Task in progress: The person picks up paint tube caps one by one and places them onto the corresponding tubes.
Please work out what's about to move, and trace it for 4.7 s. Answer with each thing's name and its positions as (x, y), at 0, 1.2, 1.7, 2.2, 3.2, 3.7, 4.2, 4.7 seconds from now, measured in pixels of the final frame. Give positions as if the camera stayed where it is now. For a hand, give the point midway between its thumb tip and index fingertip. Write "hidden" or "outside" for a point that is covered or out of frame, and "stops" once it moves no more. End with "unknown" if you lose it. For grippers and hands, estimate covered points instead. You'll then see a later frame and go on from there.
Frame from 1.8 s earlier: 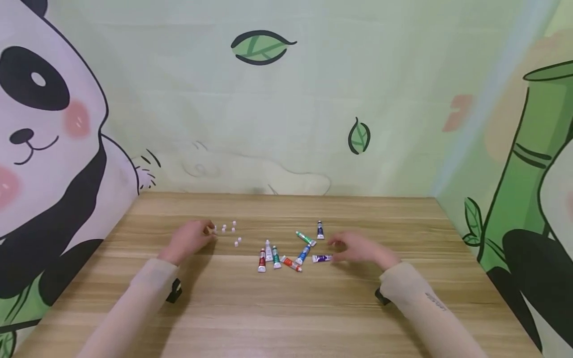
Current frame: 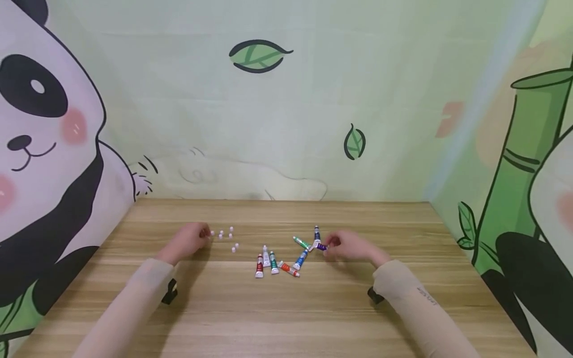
purple paint tube: (322, 247) (342, 202) (347, 190) (340, 190) (312, 196) (311, 200) (311, 204) (309, 211)
small white tube cap: (209, 237) (209, 217) (218, 204) (237, 195) (281, 200) (289, 202) (293, 206) (297, 210)
left hand: (213, 233) (213, 214) (222, 203) (239, 194) (280, 201) (286, 203) (289, 207) (295, 211)
right hand: (319, 246) (334, 200) (334, 192) (328, 191) (306, 196) (303, 200) (303, 203) (305, 209)

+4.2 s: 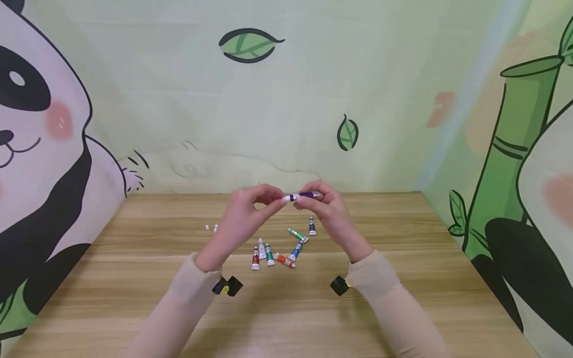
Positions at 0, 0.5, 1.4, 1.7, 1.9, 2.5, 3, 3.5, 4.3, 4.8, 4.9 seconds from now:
purple paint tube: (305, 196) (303, 203) (298, 202) (298, 201) (300, 203) (301, 204) (296, 204) (295, 205) (299, 205) (292, 211) (292, 212)
small white tube cap: (287, 198) (292, 203) (289, 200) (290, 199) (290, 199) (289, 198) (288, 202) (287, 202) (289, 204) (284, 211) (284, 211)
left hand: (284, 199) (290, 203) (286, 201) (286, 199) (287, 199) (285, 196) (283, 200) (284, 200) (283, 201) (276, 210) (277, 211)
right hand: (297, 195) (300, 201) (295, 199) (295, 197) (295, 199) (295, 199) (292, 201) (291, 201) (293, 201) (289, 206) (288, 208)

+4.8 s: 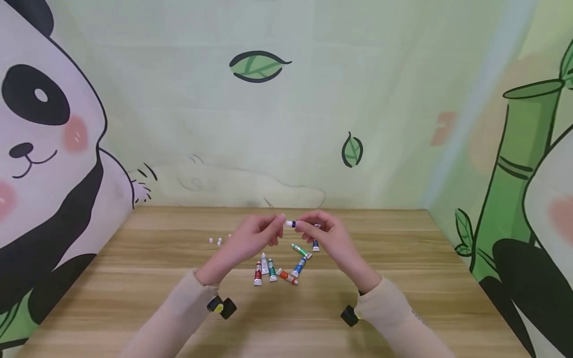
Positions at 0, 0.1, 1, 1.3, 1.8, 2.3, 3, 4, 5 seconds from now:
purple paint tube: (296, 225) (296, 226) (297, 230) (298, 229) (301, 229) (305, 228) (302, 221) (302, 217) (321, 209)
small white tube cap: (288, 224) (288, 224) (290, 229) (292, 227) (293, 227) (294, 224) (289, 219) (288, 215) (308, 207)
left hand: (280, 223) (281, 225) (287, 227) (289, 224) (290, 224) (292, 223) (287, 218) (286, 215) (305, 206)
right hand: (293, 219) (293, 221) (294, 224) (296, 223) (295, 221) (296, 220) (299, 216) (306, 217) (325, 205)

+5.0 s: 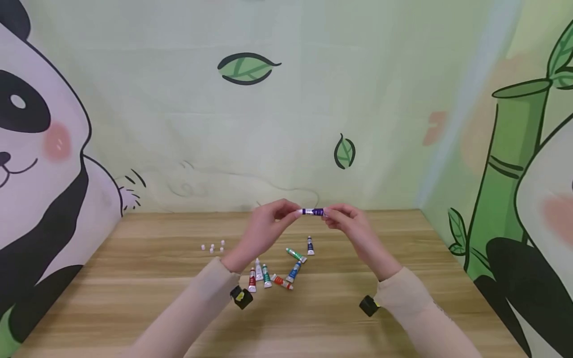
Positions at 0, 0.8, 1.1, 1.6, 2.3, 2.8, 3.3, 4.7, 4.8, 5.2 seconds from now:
purple paint tube: (314, 212) (343, 210) (342, 210) (346, 211) (352, 219) (353, 227) (352, 231) (354, 235) stops
small white tube cap: (301, 211) (331, 210) (332, 210) (335, 212) (341, 220) (343, 228) (341, 232) stops
left hand: (298, 210) (323, 208) (324, 207) (328, 210) (331, 223) (333, 229) (333, 233) stops
right hand: (318, 208) (343, 207) (345, 206) (347, 207) (353, 215) (354, 222) (353, 226) (356, 231) stops

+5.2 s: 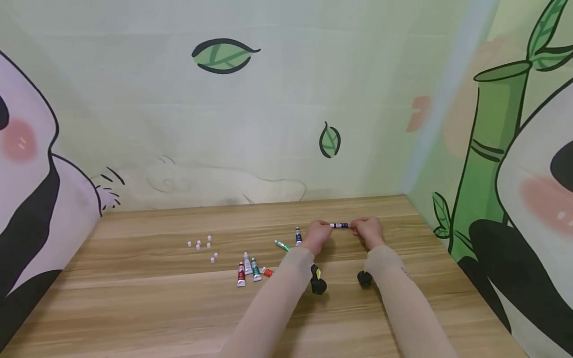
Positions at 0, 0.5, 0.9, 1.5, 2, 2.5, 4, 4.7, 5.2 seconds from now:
dark blue paint tube: (298, 237) (298, 237) (298, 237) (298, 237) (298, 237) (298, 237) (312, 238) (311, 245) (314, 247)
left hand: (323, 224) (314, 211) (296, 202) (259, 196) (230, 203) (186, 218) (197, 241) stops
right hand: (344, 220) (342, 212) (331, 208) (311, 217) (300, 228) (295, 232) (307, 234) (309, 243) (312, 246)

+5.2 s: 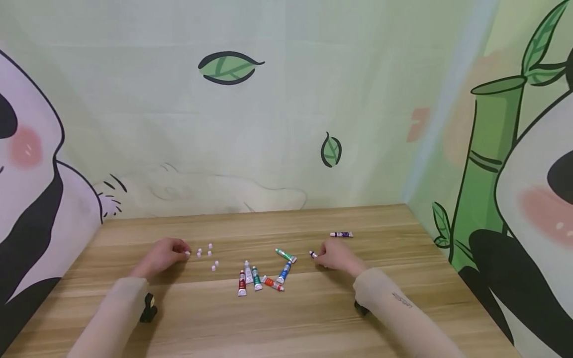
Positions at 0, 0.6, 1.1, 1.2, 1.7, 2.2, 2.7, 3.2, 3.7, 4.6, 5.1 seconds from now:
dark blue paint tube: (315, 256) (320, 236) (334, 198) (335, 196) (337, 193) (323, 205) (304, 216) (294, 219) (293, 223) (295, 233) (295, 231)
small white tube cap: (187, 253) (187, 245) (179, 211) (183, 206) (221, 199) (246, 207) (266, 219) (273, 220) (273, 223) (278, 233) (276, 230)
left hand: (195, 248) (194, 241) (188, 209) (192, 205) (226, 199) (247, 208) (267, 218) (272, 219) (272, 222) (274, 230) (271, 226)
right hand: (313, 254) (316, 237) (328, 202) (329, 200) (329, 197) (318, 207) (299, 215) (290, 220) (287, 223) (288, 232) (289, 231)

